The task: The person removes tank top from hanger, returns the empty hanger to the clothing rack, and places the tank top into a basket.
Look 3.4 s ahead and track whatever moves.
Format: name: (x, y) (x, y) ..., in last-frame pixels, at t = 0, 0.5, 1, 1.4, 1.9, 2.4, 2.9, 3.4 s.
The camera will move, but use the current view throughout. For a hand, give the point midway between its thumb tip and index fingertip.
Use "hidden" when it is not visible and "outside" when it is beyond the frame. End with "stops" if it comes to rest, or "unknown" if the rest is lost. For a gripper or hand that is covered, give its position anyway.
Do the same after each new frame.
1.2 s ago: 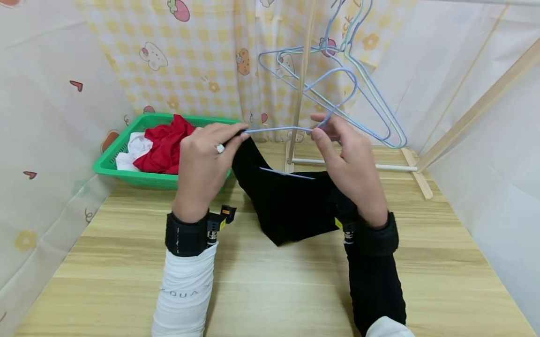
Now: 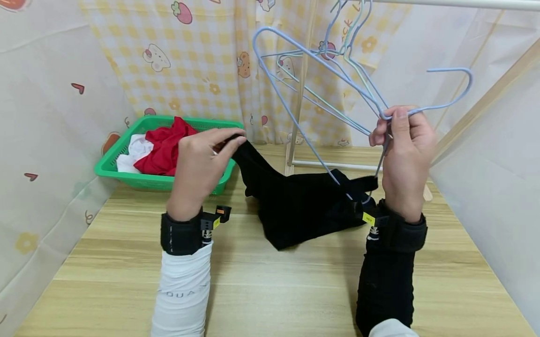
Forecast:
light blue wire hanger: (337, 117) (345, 104) (450, 104) (472, 128) (425, 127) (403, 89) (375, 72) (358, 93)
left hand: (242, 136) (272, 157) (269, 158) (269, 159) (267, 159) stops
right hand: (390, 109) (406, 110) (515, 120) (539, 133) (472, 117) (434, 60) (384, 26) (358, 47)

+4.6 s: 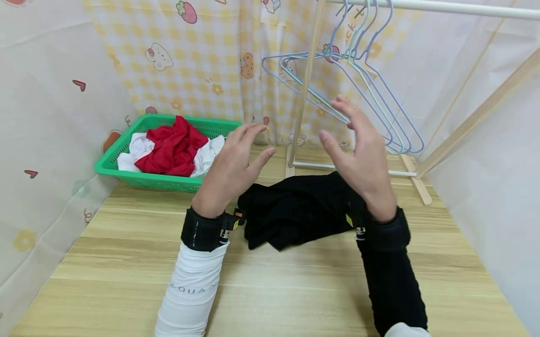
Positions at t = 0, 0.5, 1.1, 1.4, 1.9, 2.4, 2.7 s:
black tank top: (304, 208) (304, 208) (304, 208) (312, 214) (314, 214) (309, 220) (306, 218)
left hand: (268, 138) (295, 163) (310, 206) (315, 215) (314, 216) (308, 219) (308, 214)
right hand: (327, 115) (327, 129) (335, 130) (334, 130) (339, 130) stops

